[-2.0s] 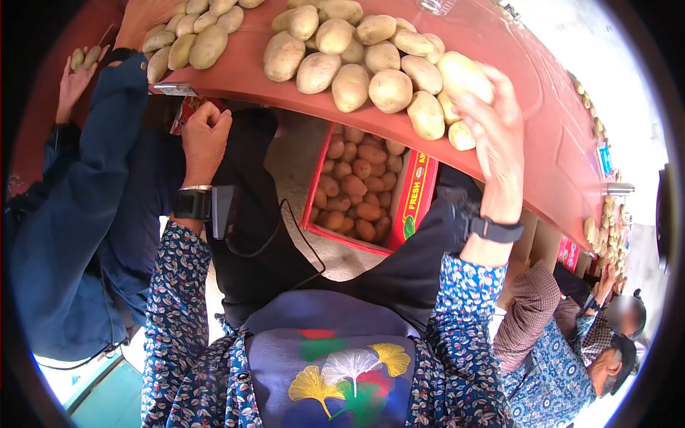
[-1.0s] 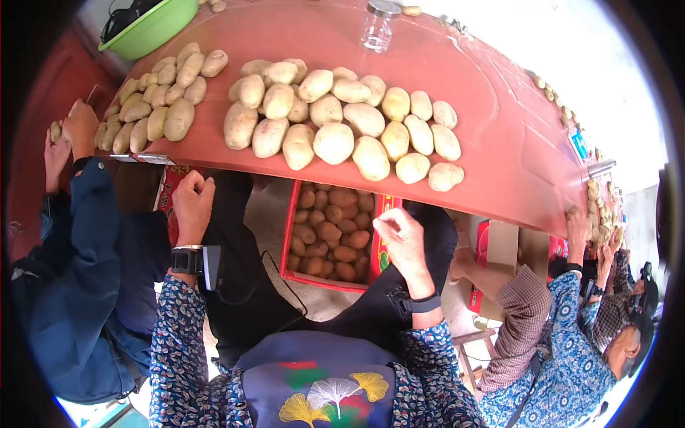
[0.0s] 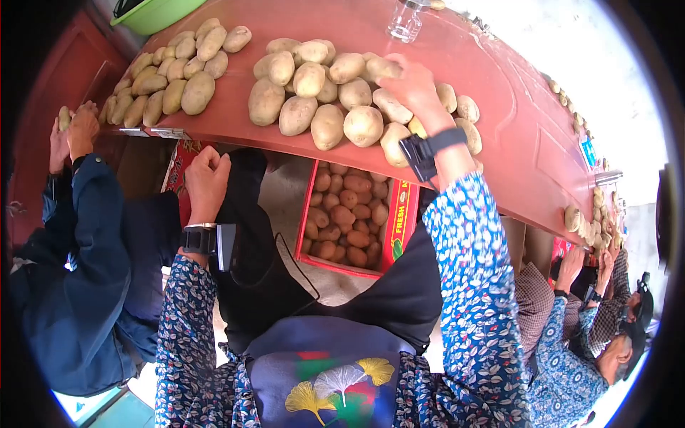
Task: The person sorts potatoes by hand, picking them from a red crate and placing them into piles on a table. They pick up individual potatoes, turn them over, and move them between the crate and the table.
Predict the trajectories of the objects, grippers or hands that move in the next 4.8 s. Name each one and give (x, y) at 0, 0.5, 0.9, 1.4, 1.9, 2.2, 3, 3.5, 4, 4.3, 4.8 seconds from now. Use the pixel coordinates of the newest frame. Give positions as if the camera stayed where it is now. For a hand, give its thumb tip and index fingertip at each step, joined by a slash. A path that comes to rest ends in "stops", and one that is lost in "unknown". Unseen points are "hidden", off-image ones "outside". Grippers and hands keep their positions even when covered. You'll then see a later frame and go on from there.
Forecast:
oblong pale potato: (383, 68) (424, 259) (401, 241) (414, 245) (422, 243) (425, 245) (361, 269) (359, 258) (364, 269) (367, 260) (366, 260)
tan oval potato: (347, 67) (347, 67) (347, 67) (347, 67) (358, 62) (366, 72) (330, 256) (335, 258) (343, 263) stops
left hand: (227, 157)/(216, 170) (229, 159)/(218, 169) (252, 155)/(241, 163) (279, 152)/(267, 156) (364, 76)/(355, 49) (383, 85)/(367, 53) (339, 263)/(339, 237) (341, 278)/(352, 248) (351, 270)/(360, 256) (353, 256)/(360, 248) (344, 248)/(357, 247)
right hand: (384, 85)/(390, 64) (435, 241)/(429, 240) (394, 237)/(395, 234) (416, 229)/(413, 229) (433, 225)/(425, 227) (439, 223)/(426, 229) (361, 277)/(359, 246) (357, 278)/(350, 242) (371, 256)/(350, 245) (378, 247)/(358, 246) (369, 265)/(360, 251)

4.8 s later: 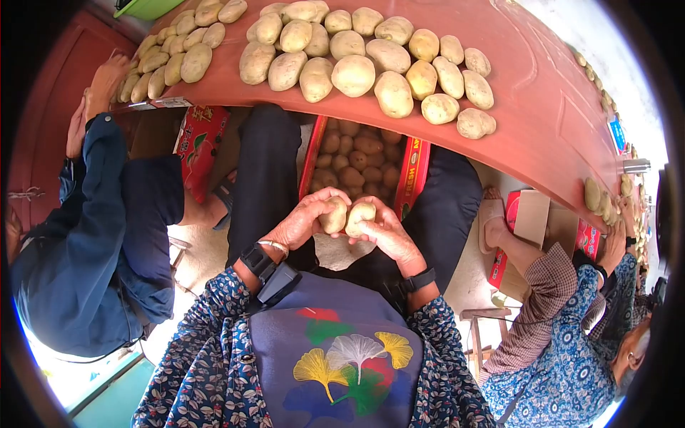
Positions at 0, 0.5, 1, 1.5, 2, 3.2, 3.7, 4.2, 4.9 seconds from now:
left hand: (334, 204)/(349, 203) (332, 210)/(342, 208) (339, 207)/(339, 208) (342, 222)/(342, 215) (342, 214)/(346, 207) (342, 218)/(341, 212) (344, 215)/(344, 208) (342, 216)/(341, 212) (350, 217)/(348, 208)
right hand: (360, 223)/(354, 208) (353, 223)/(348, 199) (343, 229)/(343, 199) (342, 237)/(342, 205) (349, 227)/(345, 197) (346, 230)/(343, 201) (351, 225)/(345, 198) (347, 228)/(344, 199) (351, 223)/(345, 200)

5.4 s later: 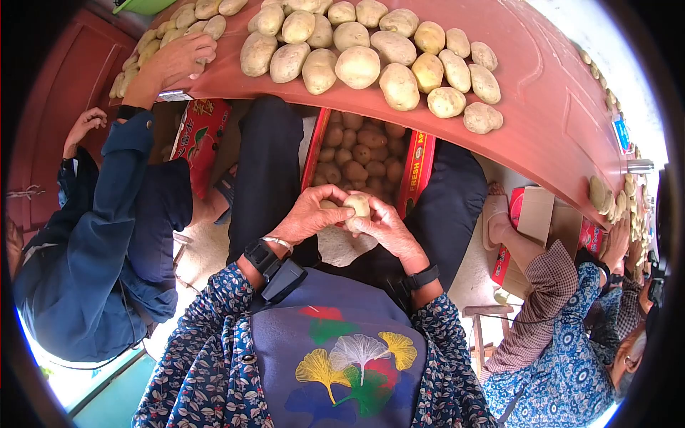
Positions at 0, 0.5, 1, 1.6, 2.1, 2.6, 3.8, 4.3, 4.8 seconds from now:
oblong pale potato: (356, 208) (357, 215) (356, 213) (356, 209) (360, 211) (371, 204) (369, 207) (395, 199) (386, 190)
tan oval potato: (329, 207) (330, 220) (329, 220) (328, 210) (332, 213) (339, 208) (343, 216) hidden hidden
left hand: (354, 213)/(351, 205) (346, 209)/(346, 209) (347, 206)/(347, 208) (350, 214)/(349, 208) (333, 187)/(348, 201) (352, 223)/(356, 203) (346, 234)/(354, 207) (348, 209)/(350, 195) (345, 206)/(347, 196)

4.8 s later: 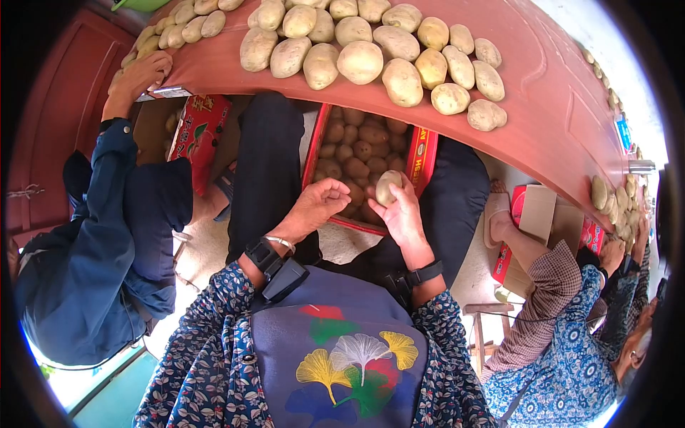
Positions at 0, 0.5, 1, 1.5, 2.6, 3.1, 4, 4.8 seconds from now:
yellowish oval potato: (300, 21) (300, 21) (300, 21) (300, 21) (359, 66) (400, 172) hidden hidden
small pale potato: (272, 14) (272, 14) (272, 14) (272, 14) (272, 14) (272, 14) (265, 15) (367, 169)
left hand: (346, 202)/(349, 193) (340, 194)/(344, 195) (267, 158)/(273, 143) (253, 157)/(254, 141) (229, 162)/(228, 150) (238, 158)/(238, 147) (237, 161)/(236, 150) (244, 158)/(245, 147)
right hand: (391, 185)/(395, 170) (384, 185)/(376, 187) (374, 191)/(369, 189) (360, 184)/(357, 174) (374, 43)/(350, 39) (390, 175)/(398, 156) (256, 23)/outside (354, 151)/(348, 146)

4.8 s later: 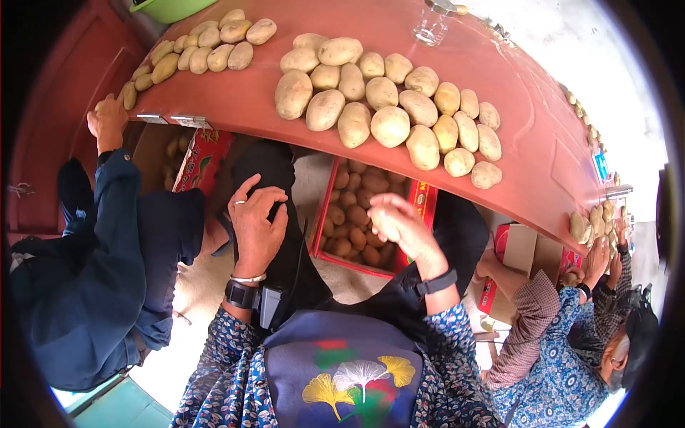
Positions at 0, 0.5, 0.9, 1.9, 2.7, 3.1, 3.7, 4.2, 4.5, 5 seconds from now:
long tan potato: (339, 51) (339, 51) (339, 51) (339, 51) (335, 52) (329, 49) (480, 73) (438, 226) (415, 226) hidden
right hand: (380, 209)/(372, 202) (346, 237)/(344, 224) (411, 211)/(407, 205) (359, 56)/(353, 35) (343, 56)/(334, 39) (326, 57)/(327, 40) (510, 57)/(473, 42) (453, 208)/(444, 212) (413, 204)/(409, 213) (399, 227)/(402, 226)

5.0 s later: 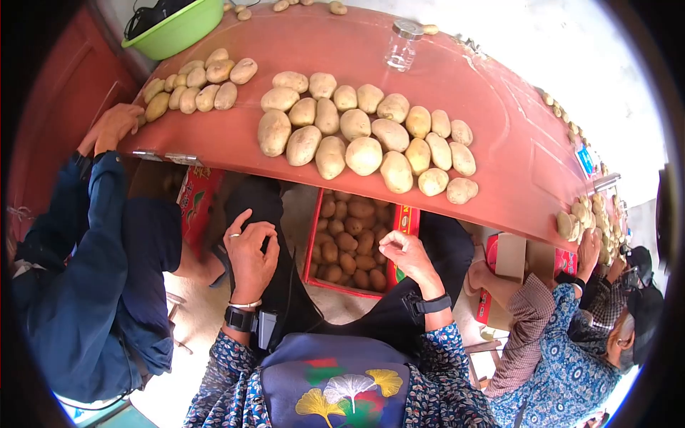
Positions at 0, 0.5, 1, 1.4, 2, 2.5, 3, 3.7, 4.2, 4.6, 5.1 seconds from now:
knobbly pinkish potato: (461, 190) (461, 190) (470, 194) (471, 189) (445, 229) (362, 258) hidden hidden hidden hidden hidden
smooth oblong potato: (462, 158) (462, 158) (462, 158) (462, 158) (462, 158) (462, 158) (462, 158) (462, 163) (460, 197) (377, 248) hidden
left hand: (269, 240)/(272, 235) (275, 239)/(277, 236) (282, 239)/(285, 234) (279, 235)/(281, 226) (267, 199)/(265, 185) (265, 196)/(262, 187) stops
right hand: (381, 248)/(384, 247) (459, 210)/(466, 204) (467, 204)/(477, 188) (461, 191)/(476, 184) (445, 240)/(452, 231) (363, 267)/(364, 250) (462, 183)/(468, 172) (457, 171)/(470, 158) (451, 206)/(463, 184) (372, 262)/(374, 237) (447, 177)/(445, 171)

